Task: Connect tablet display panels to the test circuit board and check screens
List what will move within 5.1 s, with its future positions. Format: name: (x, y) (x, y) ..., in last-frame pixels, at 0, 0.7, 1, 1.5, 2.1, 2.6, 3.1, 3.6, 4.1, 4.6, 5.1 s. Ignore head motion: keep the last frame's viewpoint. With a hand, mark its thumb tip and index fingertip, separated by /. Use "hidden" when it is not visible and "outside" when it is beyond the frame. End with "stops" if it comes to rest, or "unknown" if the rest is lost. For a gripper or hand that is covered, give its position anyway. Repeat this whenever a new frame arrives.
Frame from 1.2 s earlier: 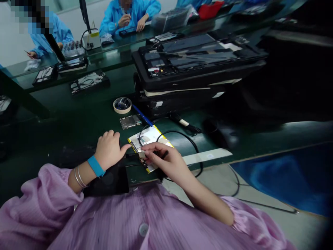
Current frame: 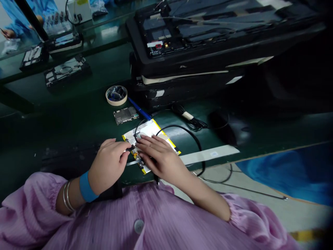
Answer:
looped black cable: (188, 132) (188, 132) (188, 132) (188, 132) (188, 132) (188, 132) (188, 132) (188, 132) (190, 134) (195, 135) (193, 134)
left hand: (125, 150)/(131, 149) (122, 150)/(128, 155) (122, 147)/(128, 148) (131, 150)/(134, 148) (123, 151)/(126, 152) (124, 152)/(126, 151) (124, 151)/(127, 152) (125, 150)/(128, 150) (136, 161)/(131, 157) (150, 161)/(149, 163) (128, 153)/(129, 150)
right hand: (142, 152)/(135, 147) (140, 151)/(134, 144) (141, 152)/(134, 144) (141, 152)/(134, 144) (140, 152)/(134, 145) (140, 152)/(134, 145) (140, 152)/(135, 145) (144, 153)/(131, 150) (167, 147)/(155, 138) (156, 154)/(156, 162) (151, 153)/(149, 154)

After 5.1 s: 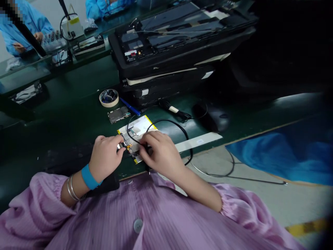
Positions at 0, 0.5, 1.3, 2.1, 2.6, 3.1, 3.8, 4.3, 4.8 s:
black tablet display panel: (81, 165) (81, 163) (81, 162) (81, 163) (82, 163) (81, 164) (79, 166) (78, 166) (72, 177)
left hand: (123, 149)/(123, 145) (122, 146)/(123, 143) (125, 144)/(128, 144) (119, 144)/(123, 149) (119, 144)/(123, 149) (120, 144)/(123, 150) (121, 144)/(125, 151) (122, 147)/(125, 146) (55, 175)/(58, 164)
right hand: (142, 146)/(141, 147) (135, 148)/(128, 145) (133, 140)/(134, 147) (132, 143)/(128, 139) (132, 143)/(128, 139) (132, 144)/(127, 140) (137, 148)/(124, 144) (137, 148)/(123, 144) (132, 148)/(122, 139)

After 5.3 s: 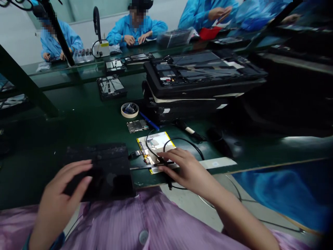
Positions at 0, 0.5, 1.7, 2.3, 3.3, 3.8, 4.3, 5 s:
black tablet display panel: (98, 172) (101, 167) (108, 160) (111, 160) (96, 172) (102, 174) (99, 173) (99, 172)
left hand: (89, 176)/(92, 169) (171, 170)/(173, 160) (147, 153)/(150, 155) (151, 155)/(151, 155) (69, 161)/(70, 146) (62, 174)/(58, 159) (106, 185)/(111, 172) (63, 177)/(54, 162)
right hand: (160, 163)/(156, 157) (173, 161)/(176, 164) (163, 160)/(152, 153) (163, 160)/(152, 153) (158, 144)/(152, 138) (158, 146)/(151, 140) (157, 146)/(151, 139) (122, 181)/(113, 176)

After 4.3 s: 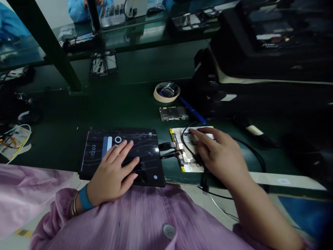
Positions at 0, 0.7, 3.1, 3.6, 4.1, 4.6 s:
left hand: (130, 170)/(137, 159) (86, 153)/(77, 137) unknown
right hand: (197, 140)/(189, 130) (150, 172)/(139, 163) (197, 140)/(188, 131) (197, 141)/(188, 131) (198, 141)/(189, 131) (165, 178)/(153, 173)

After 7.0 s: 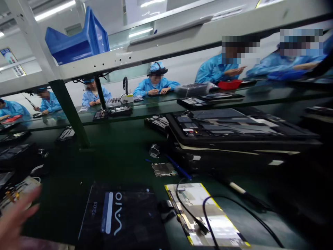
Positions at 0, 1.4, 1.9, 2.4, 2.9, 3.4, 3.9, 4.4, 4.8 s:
black tablet display panel: (121, 217) (121, 217) (119, 219) (117, 221) (123, 220) stops

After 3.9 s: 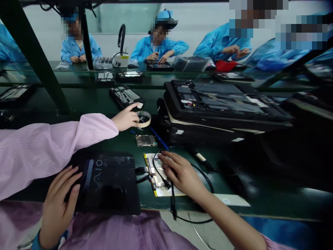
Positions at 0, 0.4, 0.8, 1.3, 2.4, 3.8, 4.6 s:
black tablet display panel: (104, 183) (101, 183) (102, 184) (102, 184) (104, 185) (112, 185) (112, 185)
left hand: (73, 186)/(82, 174) (87, 189)/(94, 175) (96, 184)/(102, 172) (109, 186)/(115, 175) (78, 176)/(75, 170) (149, 164)/(150, 162) (141, 164)/(145, 167)
right hand: (164, 164)/(156, 156) (164, 166)/(157, 157) (166, 166)/(157, 157) (164, 167)/(158, 157) (164, 167)/(158, 159) (167, 163)/(159, 155) (150, 167)/(144, 151)

